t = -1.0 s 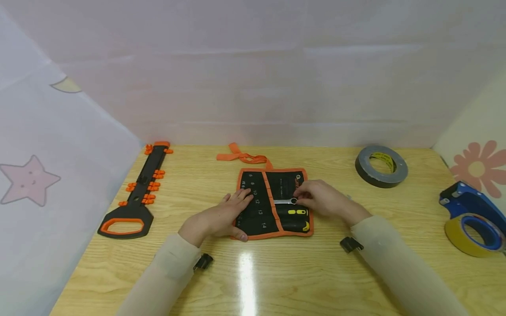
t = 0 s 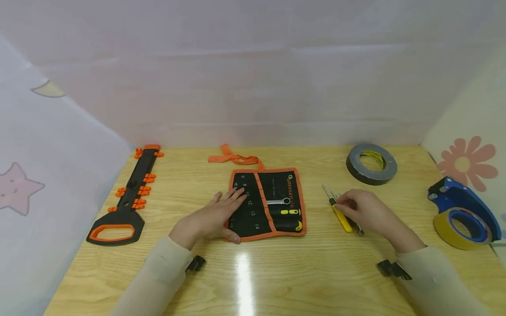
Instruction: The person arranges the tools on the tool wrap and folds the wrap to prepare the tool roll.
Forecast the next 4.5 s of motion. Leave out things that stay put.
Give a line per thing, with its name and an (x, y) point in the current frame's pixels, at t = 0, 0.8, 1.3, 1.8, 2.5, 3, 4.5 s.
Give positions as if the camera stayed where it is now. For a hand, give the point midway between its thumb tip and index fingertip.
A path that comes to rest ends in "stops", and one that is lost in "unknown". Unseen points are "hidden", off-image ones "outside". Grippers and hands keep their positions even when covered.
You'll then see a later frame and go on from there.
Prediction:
yellow screwdriver: (338, 210) (336, 211) (334, 211) (331, 206) (317, 196) (304, 193) (284, 191)
right hand: (329, 209) (332, 220) (332, 221) (331, 218) (321, 205) (308, 198) (283, 192)

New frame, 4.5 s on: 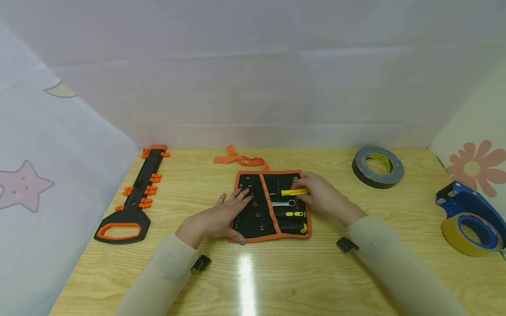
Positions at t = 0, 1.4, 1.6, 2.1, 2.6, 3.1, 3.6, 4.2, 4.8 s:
yellow screwdriver: (289, 192) (278, 194) stops
right hand: (288, 194) (276, 193) (274, 193) (277, 193) (297, 191) (328, 200) (345, 216) (346, 222) (342, 216)

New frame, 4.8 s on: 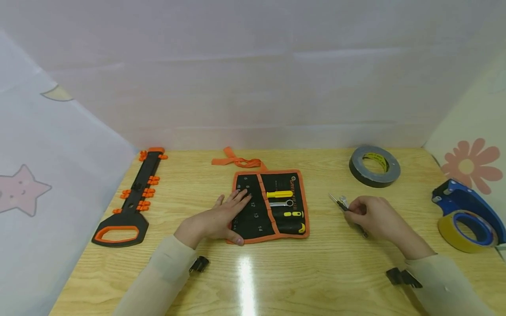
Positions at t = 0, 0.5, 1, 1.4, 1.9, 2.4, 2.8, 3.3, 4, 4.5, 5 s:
thin black screwdriver: (346, 210) (332, 199) (316, 191) (303, 187) (289, 187) (282, 186) (278, 187) (273, 187) stops
right hand: (340, 215) (327, 203) (313, 195) (301, 190) (287, 187) (279, 186) (277, 185) (271, 185) (266, 185) (285, 185) (318, 193)

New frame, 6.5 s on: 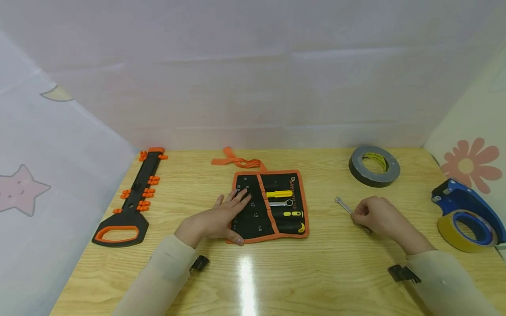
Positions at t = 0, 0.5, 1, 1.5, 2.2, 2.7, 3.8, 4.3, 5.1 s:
small silver wrench: (351, 212) (353, 212) (344, 200) (329, 190) (306, 181) (293, 178) (277, 177) (270, 177) (265, 178)
right hand: (347, 219) (350, 217) (341, 207) (327, 194) (306, 183) (289, 180) (276, 179) (269, 179) (261, 178)

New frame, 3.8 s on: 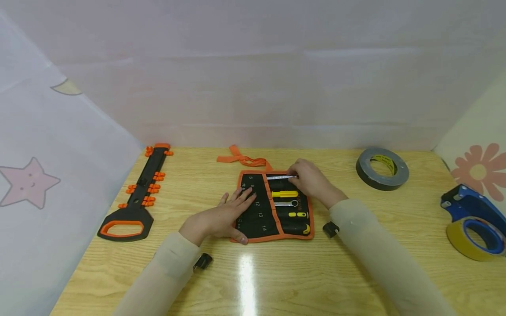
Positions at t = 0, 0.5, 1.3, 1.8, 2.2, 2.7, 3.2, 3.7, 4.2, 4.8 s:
black and orange tool wrap: (273, 206) (273, 206) (273, 206) (273, 206) (273, 206) (274, 207) (274, 204) (274, 200) (273, 198) (273, 195)
small silver wrench: (283, 177) (276, 177) (271, 177) (275, 179) stops
right hand: (281, 179) (274, 179) (266, 178) (285, 181) (304, 204) (302, 231) (299, 232) (299, 225) (299, 214) (292, 210)

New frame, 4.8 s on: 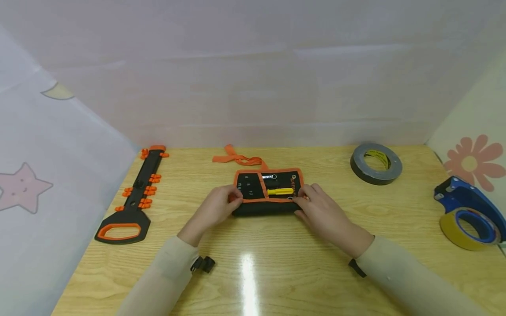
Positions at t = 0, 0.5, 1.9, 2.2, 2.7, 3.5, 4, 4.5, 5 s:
black and orange tool wrap: (269, 193) (269, 192) (269, 188) (269, 187) (269, 185) (269, 183) (269, 180) (269, 177) (272, 175)
left hand: (236, 200) (242, 207) (242, 190) (242, 190) (240, 191) (236, 179) (236, 173) (239, 175) (243, 174)
right hand: (288, 207) (288, 200) (285, 195) (285, 194) (284, 189) (285, 179) (287, 175) (287, 169) (287, 171)

